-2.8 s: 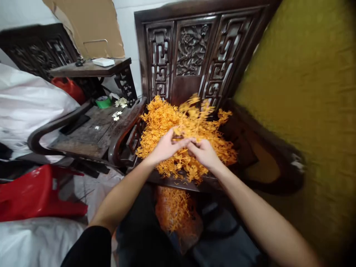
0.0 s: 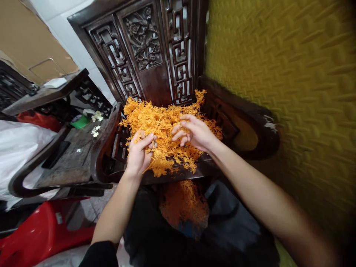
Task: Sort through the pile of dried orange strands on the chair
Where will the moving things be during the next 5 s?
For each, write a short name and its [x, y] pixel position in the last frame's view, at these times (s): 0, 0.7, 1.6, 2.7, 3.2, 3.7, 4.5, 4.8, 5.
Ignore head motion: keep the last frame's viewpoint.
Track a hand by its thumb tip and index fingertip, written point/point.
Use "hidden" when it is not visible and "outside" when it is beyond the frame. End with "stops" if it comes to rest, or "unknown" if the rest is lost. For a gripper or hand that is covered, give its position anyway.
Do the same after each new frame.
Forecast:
orange branched sprig: [154, 138] [159, 139] [164, 141] [155, 140] [159, 138] [162, 137] [165, 139] [163, 136] [164, 137]
left hand: [155, 136]/[146, 139] [161, 136]/[149, 136] [164, 134]/[157, 134] [160, 135]/[156, 131] [156, 142]/[158, 124] [152, 130]/[152, 131] [168, 134]/[166, 135] [161, 133]/[161, 131] [163, 135]/[160, 134]
right hand: [182, 122]/[182, 119] [166, 137]/[174, 142] [172, 139]/[170, 135] [190, 115]/[191, 117] [173, 129]/[172, 129] unknown

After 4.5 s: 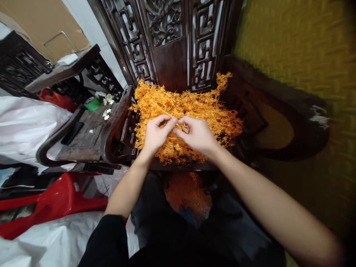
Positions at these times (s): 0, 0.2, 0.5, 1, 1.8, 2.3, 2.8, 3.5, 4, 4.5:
orange branched sprig: [175, 126] [174, 122] [174, 123] [137, 115] [168, 123] [175, 120] [150, 108] [177, 120] [180, 126] [172, 131]
left hand: [180, 120]/[178, 121] [172, 118]/[172, 116] [174, 121]/[171, 120] [151, 114]/[145, 117] [166, 117]/[158, 119] unknown
right hand: [174, 129]/[175, 127] [177, 121]/[176, 117] [173, 125]/[178, 128] [191, 105]/[195, 103] [174, 128]/[175, 126] [176, 133]/[182, 136] unknown

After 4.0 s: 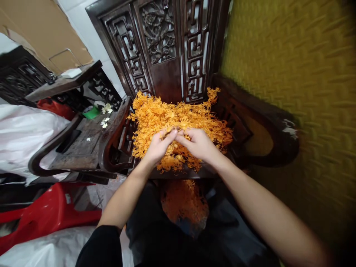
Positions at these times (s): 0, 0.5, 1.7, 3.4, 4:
orange branched sprig: [176, 135] [169, 139] [174, 139] [171, 151] [163, 137]
left hand: [176, 131]/[177, 131] [170, 126]/[169, 129] [176, 129]/[171, 137] [184, 141]/[174, 145] [155, 120]/[159, 122]
right hand: [174, 135]/[176, 142] [170, 134]/[174, 143] [182, 113]/[186, 125] unknown

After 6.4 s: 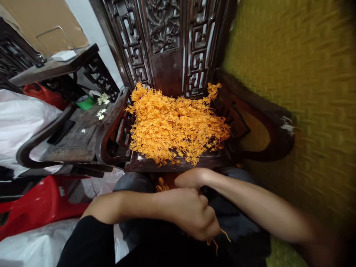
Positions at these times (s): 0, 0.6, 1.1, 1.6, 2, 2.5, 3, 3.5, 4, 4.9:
orange branched sprig: hidden [211, 109] [181, 146] [178, 137] [162, 139] [164, 130] [171, 131] [172, 131] [167, 134] [167, 143]
handful of small orange florets: hidden hidden hidden hidden [241, 110] [228, 113] [205, 124] [211, 122] [207, 124] [208, 117]
left hand: [212, 218]/[205, 215] [167, 144]/[179, 141] [185, 132]/[178, 136] [176, 126]/[170, 126] [163, 128]/[157, 128] [169, 130]/[164, 129] [177, 138]/[175, 134] [170, 143]/[175, 136] [169, 132]/[164, 130] [165, 144]/[163, 140]
right hand: [180, 200]/[189, 200] [202, 123]/[205, 137] [179, 146]/[186, 154] [186, 126]/[184, 132] [230, 100]/[229, 107] [212, 105]/[213, 118] [189, 121]/[187, 121] [194, 118]/[196, 125] [195, 119]/[192, 113] [196, 109]/[198, 114]

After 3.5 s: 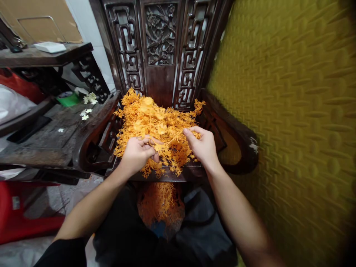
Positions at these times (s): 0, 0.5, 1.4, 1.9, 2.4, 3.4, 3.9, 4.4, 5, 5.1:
orange branched sprig: [160, 141] [154, 144] [154, 154] [158, 155] [155, 155] [162, 159] [162, 144] [153, 148] [161, 147] [162, 146]
handful of small orange florets: [196, 136] [192, 137] [193, 131] hidden hidden [211, 131] [201, 131] [224, 127] [180, 144] [177, 146]
left hand: [157, 152]/[163, 146] [157, 142]/[152, 139] [152, 155]/[151, 150] [157, 151]/[155, 147] [158, 160]/[157, 154] [168, 162]/[167, 159] [170, 147]/[167, 141] [164, 147]/[161, 144] [159, 134]/[163, 141] [163, 138]/[165, 144]
right hand: [181, 130]/[182, 136] [181, 132]/[179, 125] [183, 122]/[185, 127] [177, 127]/[171, 137] [197, 123]/[198, 121] [214, 111]/[212, 124] [194, 130]/[193, 123] [211, 117]/[214, 126] [166, 145]/[169, 151] [163, 143]/[166, 154]

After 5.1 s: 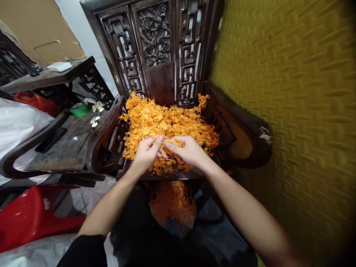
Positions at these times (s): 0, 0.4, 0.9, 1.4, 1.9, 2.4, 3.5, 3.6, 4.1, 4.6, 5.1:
orange branched sprig: [165, 145] [122, 125] [169, 138] [162, 138] [132, 126] [162, 135] [114, 127] [147, 138] [156, 163] [162, 163] [164, 171]
handful of small orange florets: [179, 144] [184, 147] [186, 138] [180, 141] [175, 152] [180, 141] [213, 132] [197, 134] [209, 129] [194, 138] [221, 125]
left hand: [165, 137]/[168, 143] [132, 119]/[139, 125] [169, 140]/[168, 151] [158, 125]/[155, 135] [141, 119]/[136, 130] [159, 132]/[158, 136] [130, 128]/[126, 134] [149, 136]/[144, 141] [160, 164]/[155, 164] [165, 167]/[164, 168] [164, 176]/[162, 177]
right hand: [164, 142]/[170, 152] [172, 142]/[173, 154] [174, 132]/[174, 141] [164, 142]/[171, 149] [159, 151]/[167, 157] [167, 139]/[169, 139] [199, 121]/[204, 131] [191, 125]/[196, 130] [194, 120]/[199, 132] [182, 133]/[180, 138] [202, 124]/[198, 128]

